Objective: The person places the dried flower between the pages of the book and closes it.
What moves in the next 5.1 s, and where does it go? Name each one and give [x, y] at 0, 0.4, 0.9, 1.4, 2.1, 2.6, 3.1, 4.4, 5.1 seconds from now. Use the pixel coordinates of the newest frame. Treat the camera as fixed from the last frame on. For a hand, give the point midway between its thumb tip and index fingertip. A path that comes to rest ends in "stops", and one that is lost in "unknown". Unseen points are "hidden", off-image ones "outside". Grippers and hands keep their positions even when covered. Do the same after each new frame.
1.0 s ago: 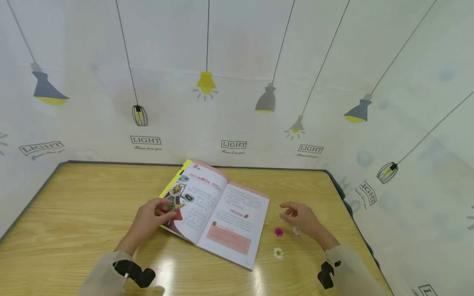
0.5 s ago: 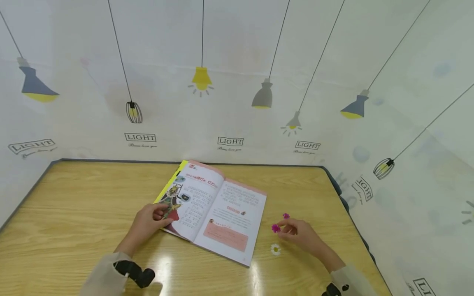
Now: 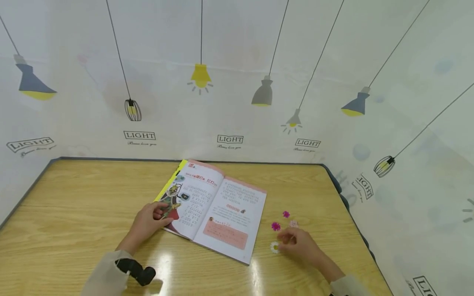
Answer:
white dried flower with yellow center: [275, 247] [274, 247] [274, 246] [274, 247] [274, 246] [272, 238] [265, 225] [244, 206] [243, 206]
right hand: [277, 237] [275, 239] [274, 239] [275, 241] [274, 240] [274, 232] [266, 220] [244, 202] [243, 202]

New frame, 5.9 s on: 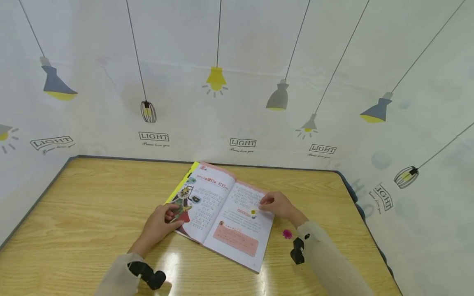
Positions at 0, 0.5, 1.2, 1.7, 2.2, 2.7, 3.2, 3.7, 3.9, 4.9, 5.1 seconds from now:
magenta dried flower: [287, 234] [287, 234] [287, 234] [287, 234] [287, 233] [287, 234] [286, 234] [285, 235] [285, 235] [273, 222] [270, 220]
right hand: [260, 203] [271, 208] [284, 220] [288, 226] [287, 228] [287, 229] [287, 230] [286, 230] [286, 229] [275, 218] [273, 216]

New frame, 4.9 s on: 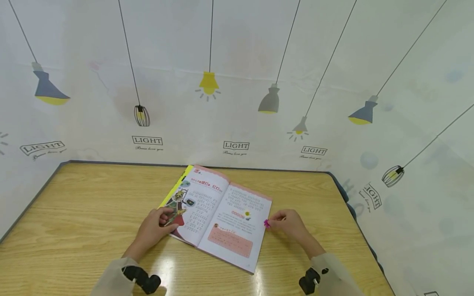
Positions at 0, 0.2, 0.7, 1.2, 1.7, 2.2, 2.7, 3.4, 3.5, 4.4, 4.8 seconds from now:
magenta dried flower: [267, 223] [264, 221] [258, 215] [256, 210] stops
right hand: [269, 218] [266, 217] [260, 210] [258, 206] [257, 206] [257, 206] [262, 204] [278, 206] [280, 207] [295, 219] [296, 224]

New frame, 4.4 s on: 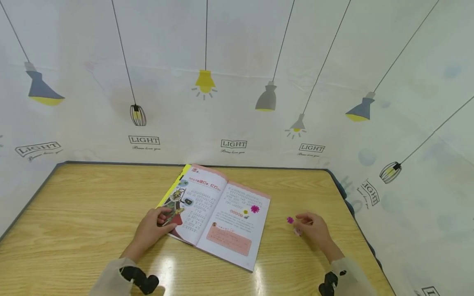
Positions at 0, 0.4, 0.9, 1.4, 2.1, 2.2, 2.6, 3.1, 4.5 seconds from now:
pale pink dried flower: [298, 232] [298, 232] [297, 230] [298, 229] [297, 228] [296, 226] [296, 224] [291, 222] [253, 221]
right hand: [293, 216] [295, 222] [295, 224] [295, 224] [294, 224] [295, 224] [294, 222] [287, 220] [252, 218]

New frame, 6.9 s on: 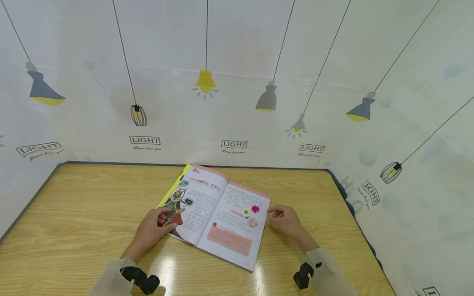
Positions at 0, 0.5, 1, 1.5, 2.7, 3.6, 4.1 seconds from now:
right hand: [267, 212] [281, 210] [289, 212] [290, 215] stops

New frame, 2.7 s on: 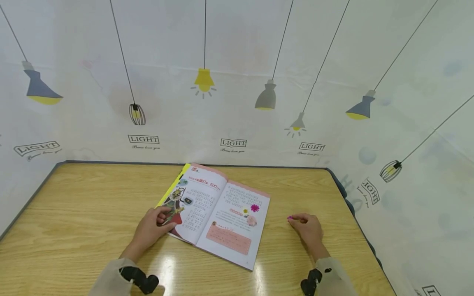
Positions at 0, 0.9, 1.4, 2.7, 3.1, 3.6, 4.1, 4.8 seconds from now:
smaller magenta dried flower: [290, 219] [290, 219] [290, 218] [255, 204] [248, 202] [243, 200] stops
right hand: [289, 215] [290, 215] [291, 215] [258, 200] [250, 198] [244, 196] stops

